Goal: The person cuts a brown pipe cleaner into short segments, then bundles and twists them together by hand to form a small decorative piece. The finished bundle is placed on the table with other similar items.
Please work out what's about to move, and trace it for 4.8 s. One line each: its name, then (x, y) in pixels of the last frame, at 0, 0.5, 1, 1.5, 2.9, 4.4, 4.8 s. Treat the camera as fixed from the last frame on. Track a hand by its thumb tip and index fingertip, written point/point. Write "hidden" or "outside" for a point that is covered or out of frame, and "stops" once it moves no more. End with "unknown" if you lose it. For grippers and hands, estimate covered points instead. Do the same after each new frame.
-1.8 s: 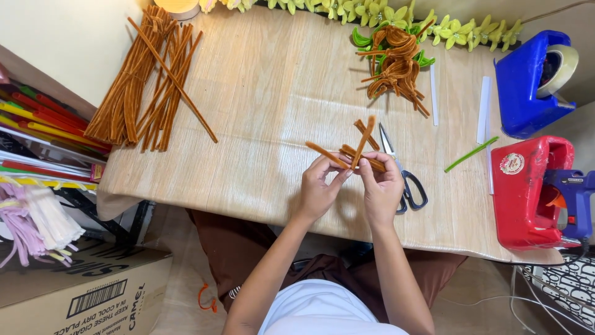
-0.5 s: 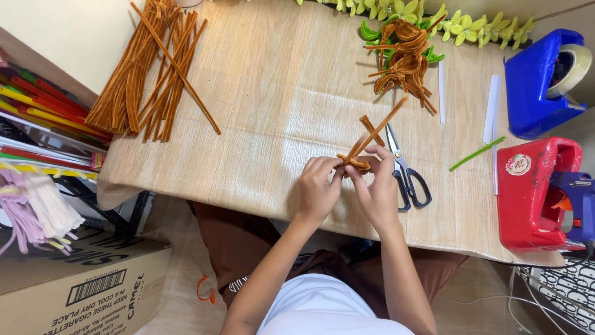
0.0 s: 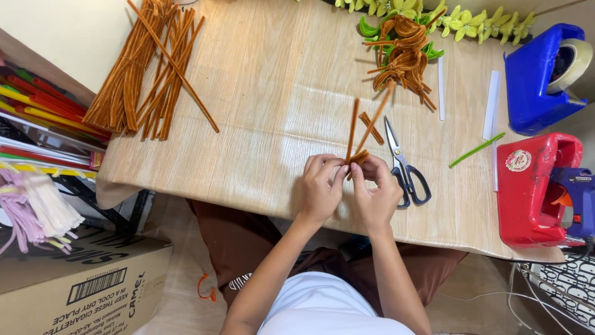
brown pipe cleaner bundle: (351, 160) (356, 167) (354, 171) (352, 171) (355, 161) (352, 208) (336, 169)
left hand: (345, 167)/(344, 165) (352, 168)/(353, 167) (351, 169)/(355, 164) (348, 166)/(348, 163) (358, 170)/(356, 152) (353, 213)/(351, 227) (336, 172)/(341, 186)
right hand: (353, 163)/(361, 155) (357, 171)/(364, 160) (352, 179)/(353, 173) (357, 178)/(354, 176) (356, 132)/(346, 160) (473, 28)/(478, 52) (369, 134)/(378, 129)

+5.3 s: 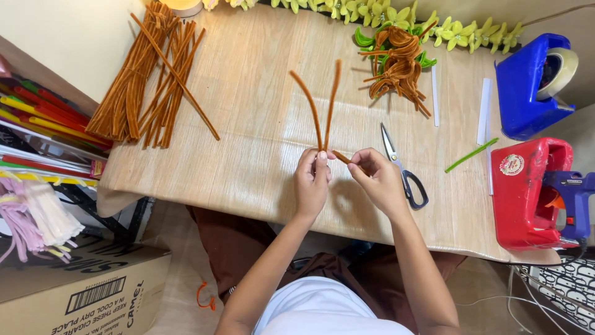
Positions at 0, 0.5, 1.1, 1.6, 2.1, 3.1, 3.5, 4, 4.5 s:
brown pipe cleaner bundle: (323, 151) (330, 156) (344, 165) (343, 163) (340, 166) (343, 173) (343, 176) (344, 175) (347, 188)
left hand: (320, 150)/(335, 159) (327, 159)/(339, 166) (341, 168)/(343, 167) (345, 167)/(343, 163) (343, 163)/(338, 161) (351, 169)/(348, 165) (350, 177)/(343, 173) (340, 187)/(341, 187) (343, 195)/(350, 204)
right hand: (350, 168)/(353, 162) (348, 168)/(352, 165) (361, 155)/(360, 153) (355, 161)/(353, 145) (346, 175)/(348, 161) (345, 159)/(345, 162) (350, 155)/(350, 160) (347, 152)/(338, 172) (359, 130)/(362, 159)

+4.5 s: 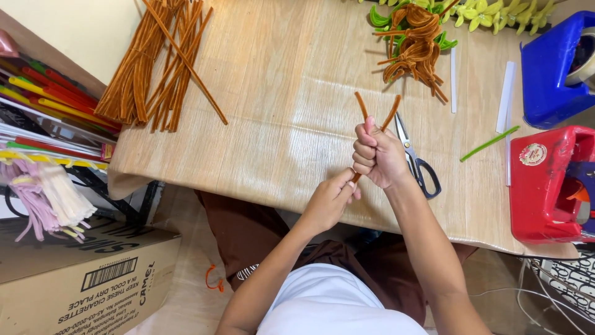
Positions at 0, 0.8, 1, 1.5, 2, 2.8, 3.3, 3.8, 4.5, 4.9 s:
brown pipe cleaner bundle: (357, 175) (355, 167) (349, 170) (347, 159) (353, 161) (357, 179) (365, 201) (374, 205) (369, 192) (358, 195)
left hand: (352, 182)/(360, 191) (345, 179)/(346, 197) (338, 184)/(341, 202) (339, 173)/(344, 180) (340, 174)/(345, 191) (353, 183)/(356, 198) (358, 205)/(363, 218) (361, 203)/(367, 208) (358, 192)/(349, 200) (349, 187)/(345, 190)
right hand: (372, 115)/(374, 145) (422, 89)/(395, 96) (418, 86)/(389, 93) (342, 160)/(316, 168) (351, 153)/(324, 162) (354, 185)/(355, 185) (373, 193)/(374, 198) (374, 202)/(375, 207) (373, 191)/(372, 191) (358, 192)/(351, 198)

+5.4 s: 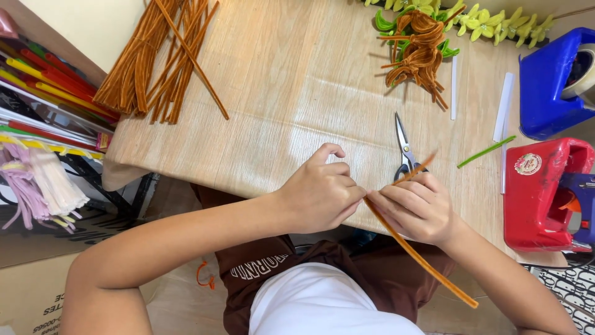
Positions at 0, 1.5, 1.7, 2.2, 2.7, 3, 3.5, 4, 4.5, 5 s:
brown pipe cleaner bundle: (366, 197) (360, 180) (358, 174) (358, 163) (351, 166) (337, 180) (351, 168) (390, 157) (365, 167) (357, 162)
left hand: (359, 195)/(355, 196) (351, 179)/(349, 182) (351, 167)/(348, 171) (367, 169)/(367, 164) (358, 171)/(357, 177) (344, 186)/(343, 194) (358, 179)/(356, 187) (298, 142)/(304, 141) (362, 163)/(363, 161) (355, 160)/(354, 159)
right hand: (375, 195)/(370, 194) (358, 185)/(359, 184) (354, 177)/(356, 172) (366, 165)/(367, 168) (368, 165)/(365, 169) (402, 150)/(398, 153) (356, 185)/(354, 167) (390, 166)/(393, 155) (366, 165)/(373, 162) (367, 159)/(363, 161)

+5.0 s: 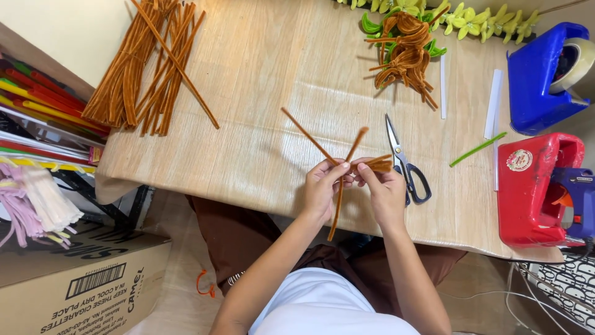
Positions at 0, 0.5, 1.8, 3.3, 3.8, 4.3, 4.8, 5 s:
brown pipe cleaner bundle: (350, 166) (349, 172) (335, 171) (336, 170) (346, 174) (343, 176) (331, 168) (331, 167)
left hand: (348, 164)/(347, 163) (356, 176)/(352, 172) (339, 176)/(336, 166) (339, 169)/(336, 167) (355, 173)/(350, 173) (347, 175)/(345, 176) (336, 171)/(332, 169) (332, 166)/(330, 165)
right hand: (360, 163)/(355, 165) (348, 168)/(352, 168) (360, 166)/(360, 157) (348, 184)/(351, 178) (361, 169)/(355, 169) (374, 159)/(361, 156) (346, 180)/(342, 182) (344, 180)/(340, 183)

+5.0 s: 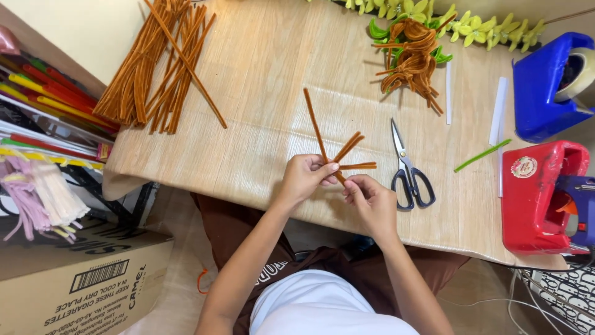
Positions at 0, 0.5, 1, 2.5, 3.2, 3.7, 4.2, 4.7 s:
brown pipe cleaner bundle: (337, 167) (350, 178) (354, 180) (352, 167) (352, 171) (348, 163) (333, 140) (339, 127)
left hand: (337, 166)/(335, 166) (352, 181)/(348, 180) (352, 176)/(344, 178) (343, 172)/(350, 162) (347, 172)/(351, 162) (343, 167)/(345, 152) (325, 144)/(325, 143) (335, 133)/(333, 130)
right hand: (349, 181)/(344, 183) (342, 188)/(342, 194) (347, 196)/(335, 235) (357, 177)/(353, 187) (354, 181)/(364, 195) (350, 173)/(355, 183) (338, 145)/(335, 134) (344, 137)/(343, 133)

